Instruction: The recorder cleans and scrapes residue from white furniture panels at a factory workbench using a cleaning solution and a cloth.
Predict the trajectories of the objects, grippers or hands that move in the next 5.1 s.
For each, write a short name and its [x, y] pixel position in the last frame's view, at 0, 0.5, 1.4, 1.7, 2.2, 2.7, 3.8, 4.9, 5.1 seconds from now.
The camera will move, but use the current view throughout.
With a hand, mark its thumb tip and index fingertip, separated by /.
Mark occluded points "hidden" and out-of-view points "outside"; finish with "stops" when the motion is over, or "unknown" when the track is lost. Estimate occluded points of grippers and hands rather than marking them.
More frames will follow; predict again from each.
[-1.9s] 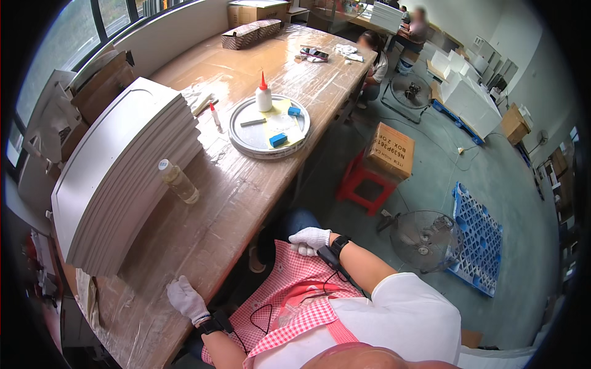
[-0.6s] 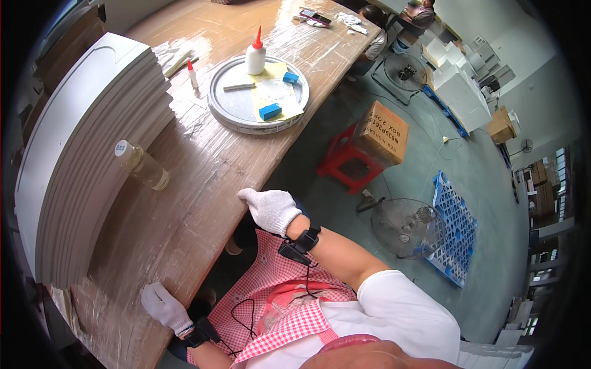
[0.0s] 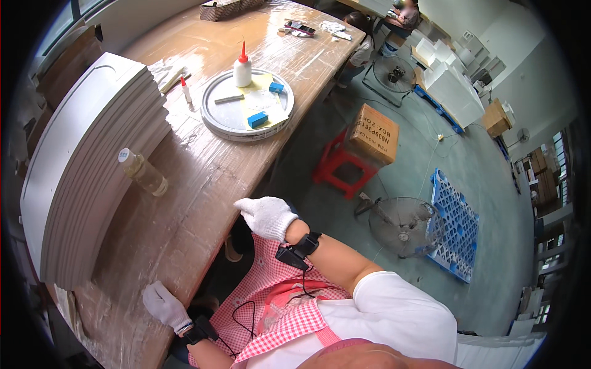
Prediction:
left hand: [158, 285]/[161, 289] [157, 287]/[159, 290] [157, 284]/[160, 290] [157, 284]/[161, 289] [157, 283]/[160, 288] [156, 282]/[160, 288] [159, 284]/[156, 284] [250, 363]/[234, 360] [254, 358]/[239, 355]
right hand: [245, 211]/[240, 205] [245, 194]/[243, 191] [263, 208]/[258, 206] [250, 211]/[246, 207] [241, 201]/[237, 194] [249, 205]/[243, 196] [329, 232]/[326, 230] [333, 276]/[338, 280] [333, 279]/[338, 281]

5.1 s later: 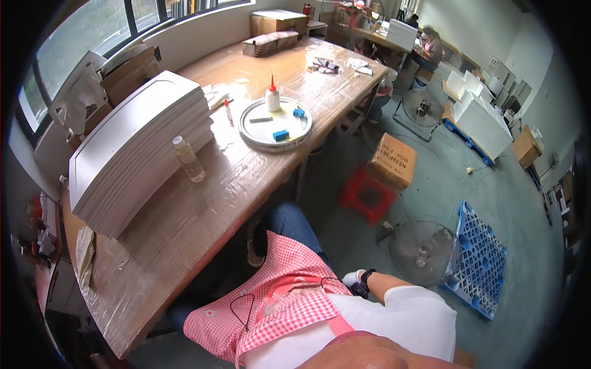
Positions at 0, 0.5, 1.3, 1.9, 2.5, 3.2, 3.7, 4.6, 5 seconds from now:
left hand: [246, 356]/[232, 351] [266, 330]/[254, 324] [275, 348]/[273, 354] [294, 342]/[291, 344] [261, 345]/[261, 345] [285, 356]/[292, 355] [301, 355]/[312, 349] [257, 300]/[265, 302] [267, 317]/[276, 318]
right hand: [340, 292]/[345, 295] [334, 283]/[334, 289] [287, 265]/[290, 276] [299, 249]/[301, 259] [291, 246]/[292, 257] [320, 211]/[322, 219] [295, 219]/[297, 221] [289, 252]/[292, 248] [324, 260]/[328, 258]

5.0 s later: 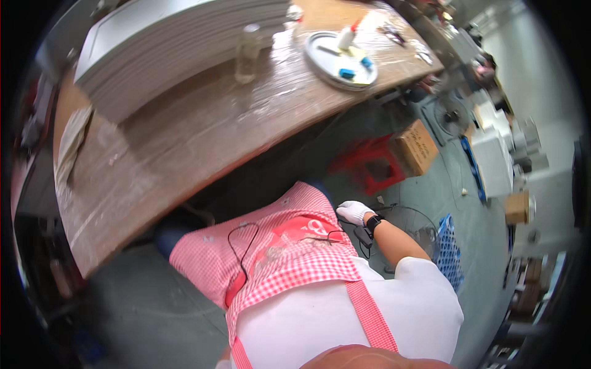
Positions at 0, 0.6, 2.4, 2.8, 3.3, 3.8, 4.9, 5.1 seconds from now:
left hand: [257, 249]/[265, 252] [221, 302]/[222, 300] [175, 200]/[164, 186] [183, 197]/[173, 177] [179, 200]/[173, 184] [225, 214]/[228, 213] [248, 218]/[248, 214] [248, 218]/[248, 215]
right hand: [339, 210]/[340, 209] [340, 205]/[341, 209] [342, 170]/[340, 174] [302, 174]/[303, 165] [252, 172]/[258, 174] [238, 204]/[240, 211] [241, 216]/[244, 223] [241, 218]/[245, 227]

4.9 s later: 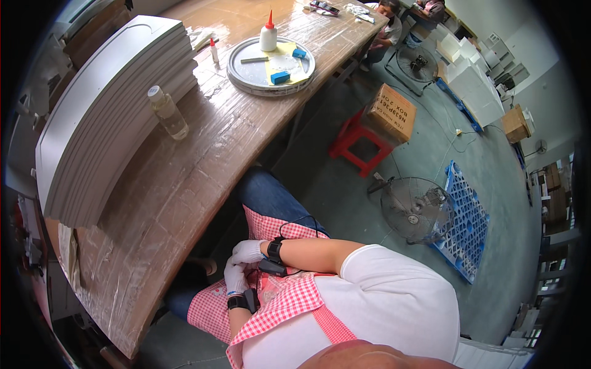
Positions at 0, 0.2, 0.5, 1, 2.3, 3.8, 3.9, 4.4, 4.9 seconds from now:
white cabinet door panel: [92, 85] [92, 85] [92, 85] [92, 85] [92, 85] [93, 177] [97, 191] [161, 249] [182, 233]
clear bottle with white cap: [169, 113] [169, 113] [169, 113] [169, 113] [169, 113] [211, 88] [211, 88] [208, 90] [138, 140]
left hand: [243, 257]/[242, 254] [244, 257]/[243, 254] [244, 257]/[243, 256] [244, 257]/[244, 256] [228, 256]/[225, 254] [89, 273]/[78, 263] [104, 298]/[91, 289] [180, 327]/[170, 318] [210, 297]/[201, 288]
right hand: [234, 262]/[240, 265] [234, 264]/[242, 268] [234, 264]/[242, 268] [234, 263]/[238, 266] [225, 246]/[226, 249] [203, 66]/[218, 60] [206, 64]/[222, 56] [201, 71]/[219, 59] [135, 116]/[146, 98]

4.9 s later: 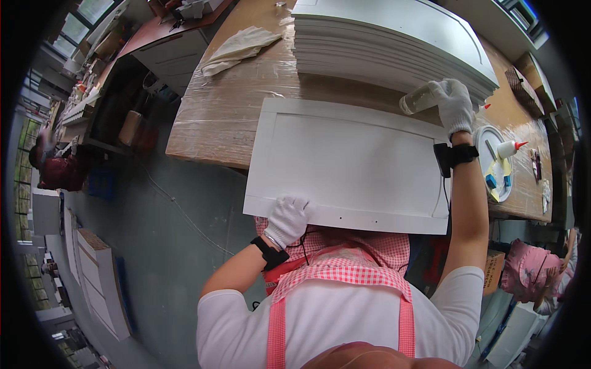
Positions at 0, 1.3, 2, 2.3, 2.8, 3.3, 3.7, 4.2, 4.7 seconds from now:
white cabinet door panel: [351, 166] [365, 167] [356, 170] [360, 164] [361, 176] [359, 174] [357, 175] [393, 175] [393, 175]
clear bottle with white cap: [421, 99] [408, 90] stops
small metal scraper blade: hidden hidden hidden hidden hidden [459, 114] [458, 169] [386, 236] [360, 200]
left hand: [304, 216]/[311, 205] [305, 225]/[312, 198] [204, 76]/[196, 71] [280, 108]/[274, 91] [289, 117]/[285, 97] [284, 115]/[281, 95] [291, 119]/[286, 95] [367, 183]/[370, 179] [358, 182]/[359, 185]
right hand: [434, 85]/[446, 86] [448, 267]/[447, 263] [411, 203]/[412, 199] [415, 198]/[414, 194] [465, 133]/[468, 133] [463, 124]/[461, 124] [460, 172]/[458, 167] [394, 228]/[386, 216] [369, 208]/[372, 200]

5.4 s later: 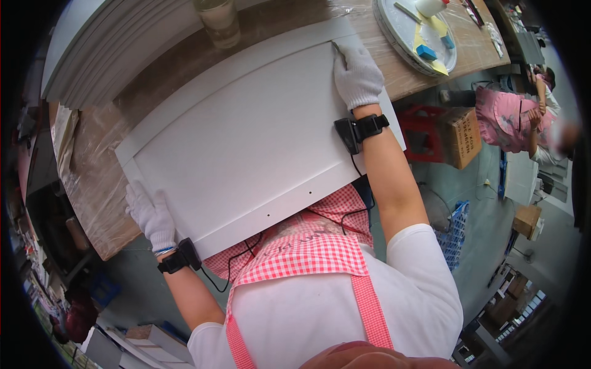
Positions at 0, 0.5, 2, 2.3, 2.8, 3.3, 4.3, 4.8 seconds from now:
white cabinet door panel: [254, 140] [254, 141] [249, 140] [243, 147] [234, 147] [252, 138] stops
small metal scraper blade: [339, 54] [335, 53] [331, 52] [305, 69] [303, 98] [349, 47] [338, 49] [340, 49]
left hand: [158, 192]/[134, 182] [157, 193]/[133, 184] [155, 207]/[132, 195] [158, 197]/[135, 186] [161, 194]/[138, 184] [156, 198]/[134, 187] [150, 198]/[130, 189] [151, 198]/[130, 188]
right hand: [338, 55]/[341, 48] [335, 55]/[337, 49] [338, 63]/[337, 56] [309, 74]/[307, 69] [306, 108]/[306, 100] [353, 53]/[354, 46] [344, 57]/[341, 49] [345, 55]/[343, 49]

